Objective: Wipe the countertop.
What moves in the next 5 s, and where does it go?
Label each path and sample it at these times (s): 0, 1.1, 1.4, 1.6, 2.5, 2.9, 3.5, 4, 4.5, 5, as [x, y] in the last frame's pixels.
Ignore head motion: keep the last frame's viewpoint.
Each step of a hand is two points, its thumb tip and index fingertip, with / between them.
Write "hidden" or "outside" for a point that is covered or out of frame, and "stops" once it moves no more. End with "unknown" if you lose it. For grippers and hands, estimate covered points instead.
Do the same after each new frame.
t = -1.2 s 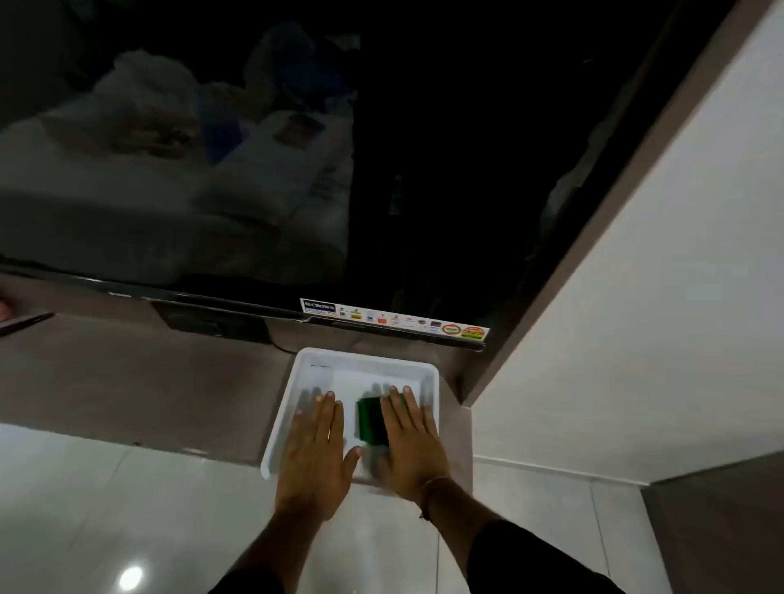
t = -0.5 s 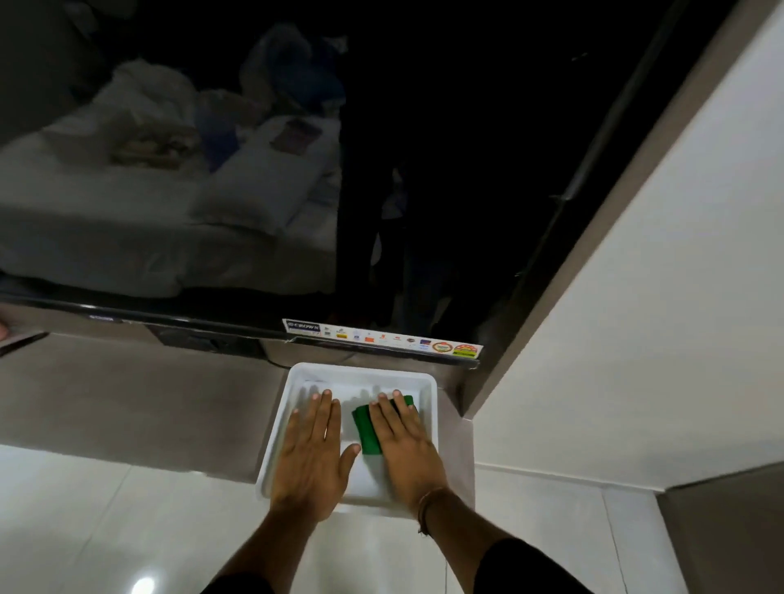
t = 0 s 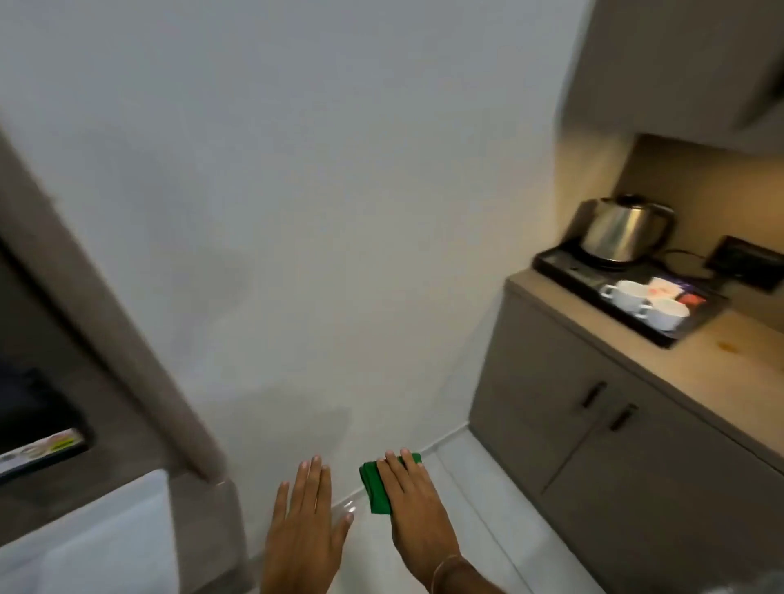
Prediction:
green rag: [388, 483] outside outside outside outside outside outside [745, 335] [728, 333] [731, 345]
left hand: [353, 501]/[325, 490] [734, 384]/[724, 352] stops
right hand: [402, 498]/[384, 449] outside outside/[783, 416] outside outside outside outside/[783, 348] [747, 352]/[729, 325] [738, 352]/[713, 328] [744, 363]/[714, 335]

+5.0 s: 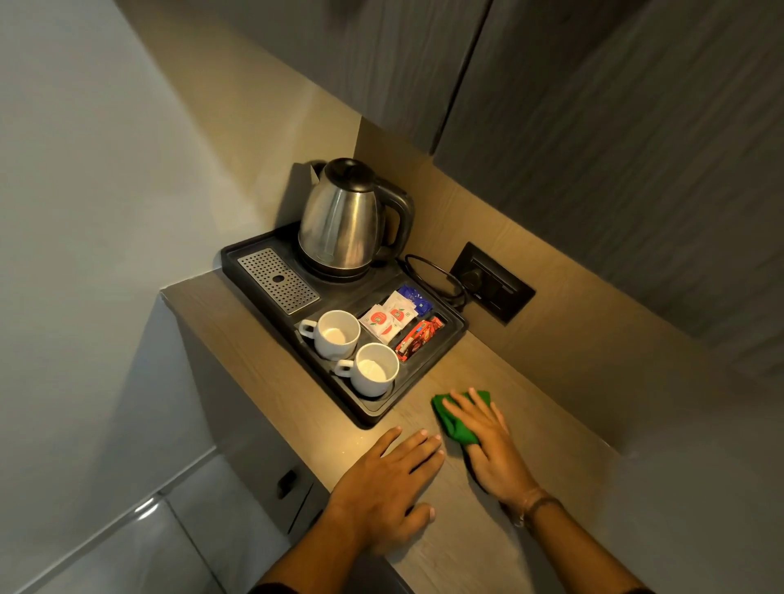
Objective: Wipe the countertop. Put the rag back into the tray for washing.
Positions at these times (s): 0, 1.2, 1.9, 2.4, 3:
green rag: [461, 415] [526, 532] outside outside outside
left hand: [437, 503]/[444, 448] [433, 505]/[440, 449] [430, 506]/[436, 451] outside/[320, 528] unknown
right hand: [470, 442]/[445, 400] [502, 560]/[515, 495] outside/[533, 577] outside/[423, 558] outside

